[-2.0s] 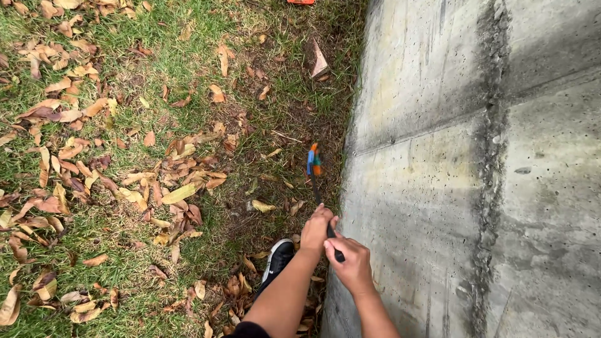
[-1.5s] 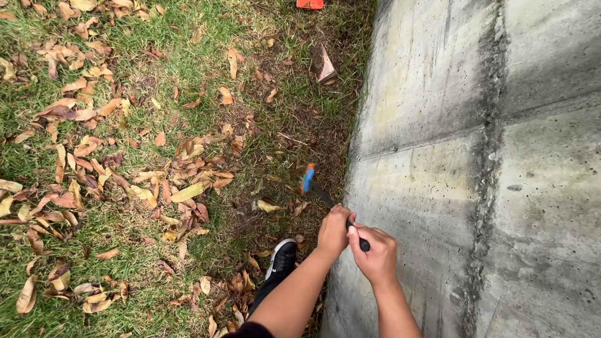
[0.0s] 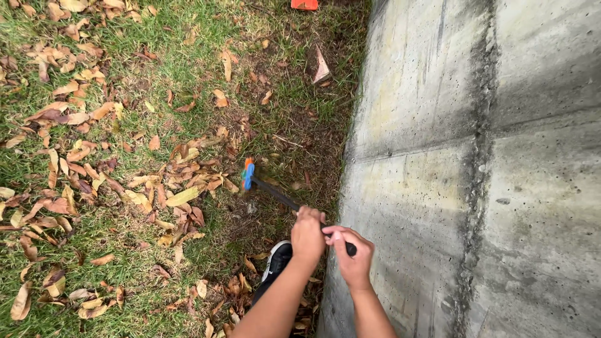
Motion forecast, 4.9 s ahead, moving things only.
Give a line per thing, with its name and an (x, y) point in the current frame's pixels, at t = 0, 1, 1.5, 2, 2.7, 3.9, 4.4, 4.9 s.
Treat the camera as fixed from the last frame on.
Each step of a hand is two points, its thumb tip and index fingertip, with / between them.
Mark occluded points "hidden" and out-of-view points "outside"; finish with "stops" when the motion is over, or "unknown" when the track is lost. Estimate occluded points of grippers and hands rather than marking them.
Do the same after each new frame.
small broom with black handle and blue-orange head: (285, 201) (336, 204) (324, 202) (307, 207) (295, 211) (285, 210) (282, 217) (338, 225)
left hand: (321, 215)/(319, 220) (359, 220)/(352, 227) (355, 227)/(354, 215) (332, 227)/(329, 225) (325, 233)/(325, 229) (324, 230)/(322, 227) (314, 232)/(312, 230) (362, 232)/(356, 236)
right hand: (335, 234)/(329, 234) (355, 227)/(353, 230) (382, 220)/(369, 224) (354, 233)/(348, 231) (365, 244)/(354, 246) (364, 255)/(354, 260) (349, 260)/(342, 266) (373, 263)/(367, 262)

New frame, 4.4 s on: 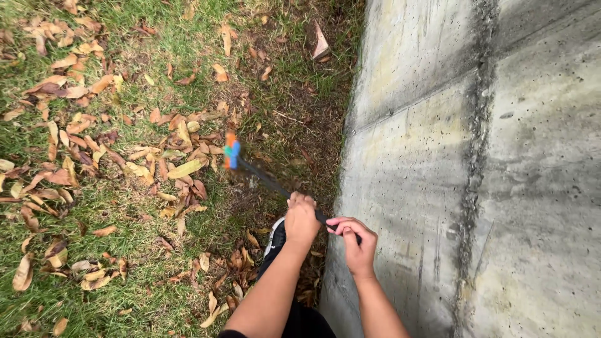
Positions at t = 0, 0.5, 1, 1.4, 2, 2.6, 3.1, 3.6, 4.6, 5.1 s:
small broom with black handle and blue-orange head: (280, 190) (335, 193) (296, 169) (312, 166) (301, 164) (289, 161) (302, 171) (303, 148) (283, 140) (322, 114)
left hand: (312, 207)/(310, 206) (357, 203)/(352, 208) (334, 192)/(330, 191) (332, 195)/(331, 190) (322, 192)/(323, 186) (316, 186)/(313, 181) (322, 197)/(318, 190) (330, 176)/(326, 166) (305, 169)/(302, 165) (345, 141)/(341, 138)
right hand: (346, 225)/(339, 232) (368, 221)/(362, 220) (375, 210)/(365, 212) (347, 190)/(343, 193) (346, 177)/(340, 183) (335, 176)/(330, 183) (331, 180)/(330, 184) (365, 172)/(357, 178) (326, 159)/(321, 162) (351, 123)/(348, 125)

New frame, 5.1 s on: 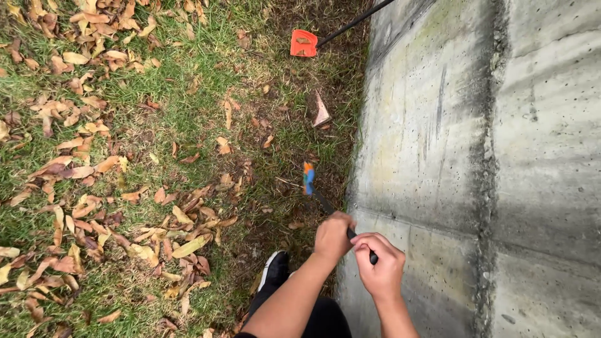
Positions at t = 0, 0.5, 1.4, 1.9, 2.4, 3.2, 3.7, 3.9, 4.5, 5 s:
small broom with black handle and blue-orange head: (330, 209) (281, 213) (295, 215) (263, 208) (225, 211) (240, 205) (247, 201) (242, 198) (228, 208) (204, 237)
left hand: (353, 231)/(350, 226) (318, 228)/(316, 226) (320, 231)/(319, 224) (311, 228)/(301, 216) (282, 224)/(273, 215) (284, 208)/(281, 202) (286, 207)/(281, 201) (297, 210)/(284, 201) (289, 221)/(275, 208) (254, 239)/(251, 236)
right hand: (364, 241)/(359, 242) (353, 241)/(346, 246) (338, 231)/(329, 235) (354, 232)/(343, 239) (322, 229)/(315, 238) (305, 209)/(298, 218) (298, 215)/(293, 220) (336, 215)/(323, 223) (331, 225)/(320, 232) (275, 246)/(271, 256)

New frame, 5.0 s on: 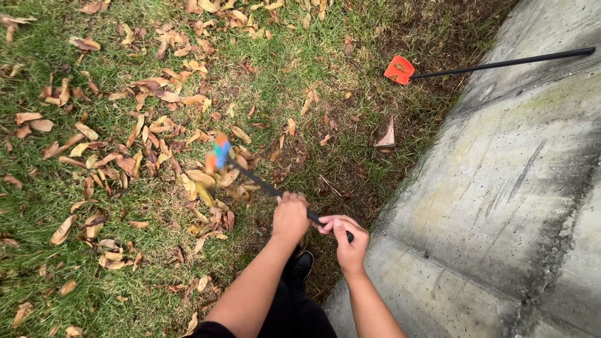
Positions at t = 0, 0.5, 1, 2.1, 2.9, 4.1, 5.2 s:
small broom with black handle and blue-orange head: (272, 191) (259, 203) (237, 226) outside outside outside outside
left hand: (304, 214)/(301, 211) (290, 216)/(290, 209) (273, 242)/(264, 241) outside outside outside outside
right hand: (336, 221)/(326, 229) (306, 217)/(299, 225) (258, 263)/(253, 265) outside outside outside outside

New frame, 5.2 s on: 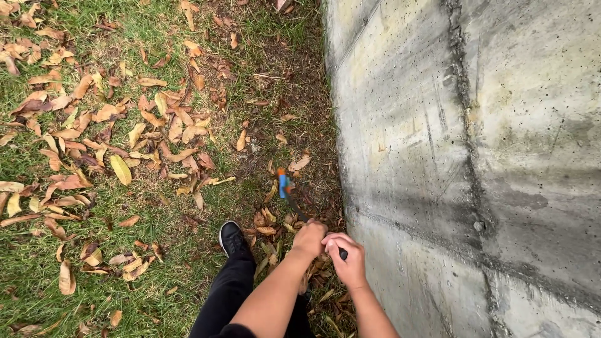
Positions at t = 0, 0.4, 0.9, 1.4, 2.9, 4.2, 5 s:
small broom with black handle and blue-orange head: (303, 216) (299, 206) (262, 209) (326, 220) (316, 181) (286, 169) (321, 172)
left hand: (323, 239)/(324, 239) (337, 235)/(334, 226) (304, 241)/(298, 228) (355, 228)/(351, 230) (337, 202)/(337, 201) (328, 186)/(325, 186) (353, 193)/(351, 189)
right hand: (327, 243)/(325, 244) (370, 237)/(358, 249) (329, 244)/(322, 254) (366, 241)/(362, 243) (354, 203)/(351, 207) (363, 192)/(355, 204) (395, 186)/(384, 198)

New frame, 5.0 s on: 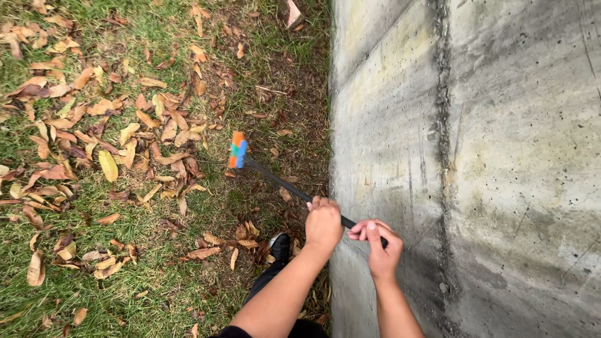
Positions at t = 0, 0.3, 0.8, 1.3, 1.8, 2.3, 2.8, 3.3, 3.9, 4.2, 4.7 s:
small broom with black handle and blue-orange head: (298, 192) (313, 214) (321, 201) (289, 193) (252, 196) (251, 179) (289, 155) (266, 133) (224, 82) (284, 65) (214, 63)
left hand: (331, 216)/(328, 211) (336, 228)/(335, 224) (340, 212)/(338, 215) (321, 212)/(319, 203) (299, 205)/(291, 196) (285, 200)/(281, 193) (318, 173)/(316, 168) (304, 142)/(300, 146) (274, 99)/(270, 96) (310, 80)/(308, 83) (265, 78)/(260, 74)
right hand: (369, 221)/(357, 231) (338, 225)/(337, 230) (339, 219)/(340, 225) (357, 205)/(350, 220) (330, 188)/(324, 202) (296, 196)/(292, 201) (321, 162)/(319, 169) (321, 137)/(318, 150) (305, 66)/(301, 83) (300, 55)/(302, 64) (293, 41)/(293, 60)

